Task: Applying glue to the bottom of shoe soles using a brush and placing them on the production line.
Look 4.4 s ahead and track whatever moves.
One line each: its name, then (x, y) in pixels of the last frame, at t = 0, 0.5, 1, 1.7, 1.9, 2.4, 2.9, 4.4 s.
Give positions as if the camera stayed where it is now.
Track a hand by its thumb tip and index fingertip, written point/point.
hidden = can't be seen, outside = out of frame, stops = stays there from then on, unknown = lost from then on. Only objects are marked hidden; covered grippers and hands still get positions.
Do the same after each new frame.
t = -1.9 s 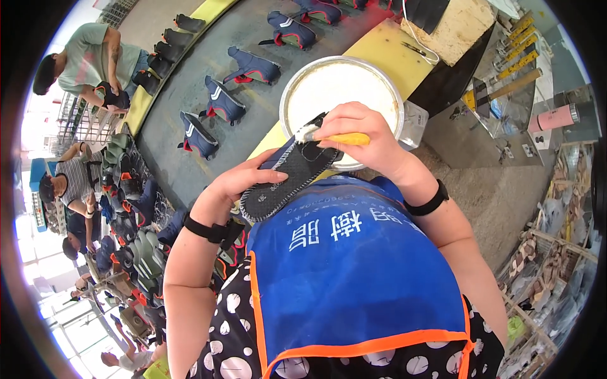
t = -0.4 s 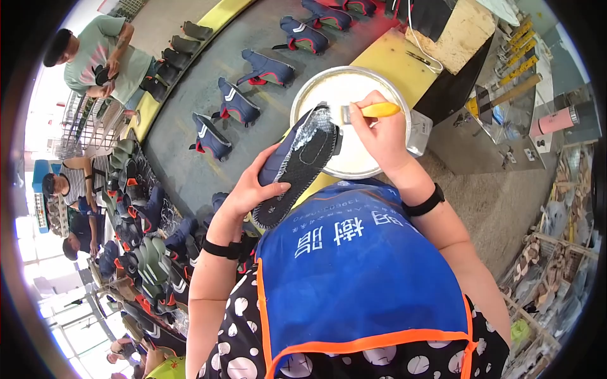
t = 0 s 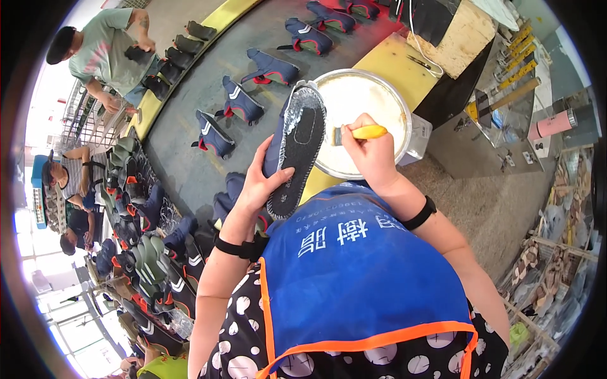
yellow-handled glue brush: (355, 134) (348, 150) (377, 86) (368, 94) (362, 92) (413, 100) (405, 112) (511, 162)
navy shoe with red trim: (296, 150) (298, 150) (307, 163) (236, 162) (200, 168) (203, 179) (207, 157) (210, 143)
left hand: (293, 171)/(277, 137) (296, 172)/(282, 139) (299, 186)/(293, 146) (231, 189)/(215, 170) (216, 183)/(177, 175) (202, 175)/(193, 186) (216, 161)/(196, 165) (276, 188)/(259, 155)
right hand: (343, 129)/(353, 135) (335, 146)/(345, 151) (361, 82)/(370, 85) (360, 88)/(364, 93) (353, 87)/(357, 92) (405, 94)/(407, 100) (399, 103)/(403, 109) (514, 155)/(512, 159)

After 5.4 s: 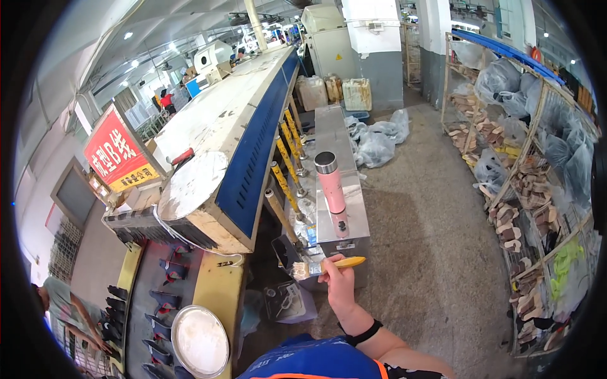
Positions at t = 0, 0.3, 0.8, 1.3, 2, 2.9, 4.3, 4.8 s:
yellow-handled glue brush: (328, 266) (328, 265) (323, 268) (313, 273) (294, 287) (253, 305) (252, 273) (207, 296)
left hand: (214, 373)/(190, 366) (206, 369)/(183, 361) (187, 369)/(167, 361) outside/(171, 376) outside outside outside (208, 376)/outside
right hand: (326, 261)/(326, 262) (327, 260)/(324, 260) (323, 264)/(316, 261) (311, 269)/(305, 267) (291, 285)/(287, 280) (248, 305)/(246, 301) (249, 269)/(249, 266) (202, 294)/(205, 290)

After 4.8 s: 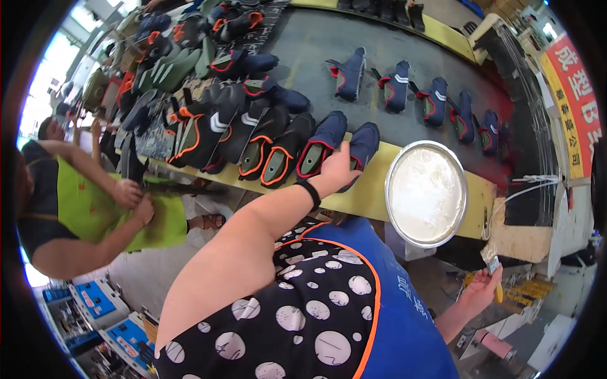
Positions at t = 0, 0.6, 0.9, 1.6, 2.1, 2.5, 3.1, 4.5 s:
yellow-handled glue brush: (494, 270) (478, 255) (484, 235) (486, 206) (486, 188) (482, 192) (477, 219) (435, 198)
navy shoe with red trim and white chevrons: (358, 153) (362, 167) (365, 161) (362, 164) (362, 164) (362, 164) (362, 164) (359, 147)
navy shoe with red trim: (276, 94) (276, 94) (276, 94) (281, 90) (291, 60) (263, 132) (280, 115) (297, 113)
left hand: (358, 174)/(345, 148) (351, 172)/(350, 141) (351, 166)/(357, 148) (269, 76)/(262, 80) (252, 58)/(257, 62) (233, 127)/(237, 130) (268, 135)/(259, 134) (353, 161)/(345, 136)
right hand: (500, 272)/(498, 264) (484, 256)/(483, 250) (490, 235)/(487, 231) (491, 206)/(488, 204) (491, 188)/(487, 185) (487, 190)/(483, 187) (483, 219)/(481, 214) (428, 191)/(432, 193)

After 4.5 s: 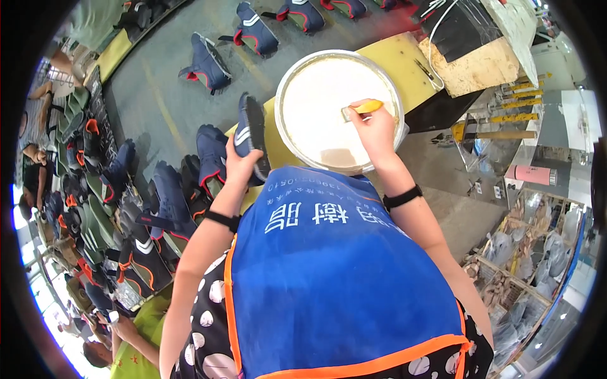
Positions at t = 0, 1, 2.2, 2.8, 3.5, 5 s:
yellow-handled glue brush: (360, 110) (369, 117) (361, 128) (385, 90) (353, 100) (404, 77)
navy shoe with red trim and white chevrons: (250, 135) (289, 161) (275, 146) (283, 153) (278, 158) (211, 67)
left hand: (258, 150)/(234, 134) (263, 179)/(280, 152) (250, 179)/(265, 137) (255, 193)/(270, 139) (247, 186)/(268, 148) (217, 78)/(198, 81)
right hand: (348, 111)/(353, 108) (360, 122)/(362, 114) (346, 119)/(355, 129) (370, 84)/(378, 89) (326, 108)/(331, 96) (400, 71)/(401, 69)

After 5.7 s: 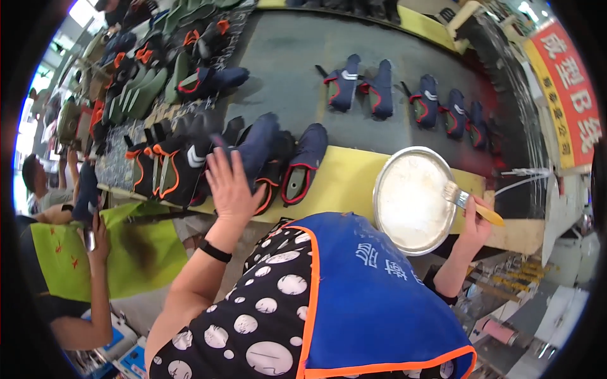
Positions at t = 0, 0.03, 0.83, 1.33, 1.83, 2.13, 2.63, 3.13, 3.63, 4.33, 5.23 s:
yellow-handled glue brush: (471, 203) (472, 204) (431, 211) (439, 220) (424, 219) (437, 211) (447, 200) (445, 206) (456, 204) (434, 214) (464, 214)
navy shoe with red trim: (251, 153) (248, 151) (305, 155) (361, 196) (362, 200) (359, 199) (363, 199) (369, 188) (372, 189) (371, 185) (333, 95)
left hand: (260, 184)/(237, 148) (255, 181)/(227, 147) (290, 173)/(312, 161) (356, 195)/(368, 184) (366, 196)/(370, 193) (360, 191)/(366, 195) (364, 197)/(374, 187) (367, 197)/(379, 172) (365, 197)/(381, 172) (365, 197)/(379, 168) (337, 83)/(345, 97)
right hand: (473, 201)/(473, 196) (472, 201)/(472, 196) (426, 208)/(429, 208) (435, 216)/(438, 217) (417, 218)/(422, 213) (427, 209)/(434, 204) (439, 193)/(440, 195) (442, 197)/(441, 206) (454, 195)/(453, 204) (430, 206)/(429, 217) (461, 205)/(461, 210)

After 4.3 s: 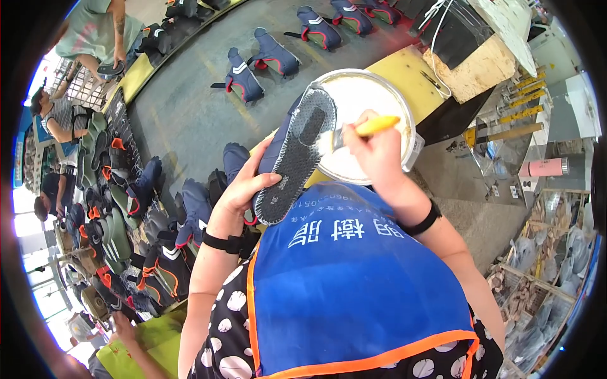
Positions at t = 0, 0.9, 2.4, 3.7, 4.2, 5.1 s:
yellow-handled glue brush: (357, 132) (402, 99) (399, 120) (386, 120) (362, 150) (376, 117)
navy shoe with red trim: (295, 154) (220, 114) (223, 96) stops
navy shoe with red trim: (236, 164) (236, 164) (247, 174) (263, 169) (307, 172) (304, 177)
left hand: (278, 178)/(282, 138) (203, 108)/(222, 108) (274, 182)/(245, 177) (251, 194)/(253, 167) (284, 186)/(295, 161) (275, 190)/(290, 165)
right hand: (344, 130)/(355, 139) (392, 93)/(396, 98) (393, 114)/(396, 117) (375, 118)/(378, 116) (355, 149)/(353, 139) (363, 119)/(370, 116)

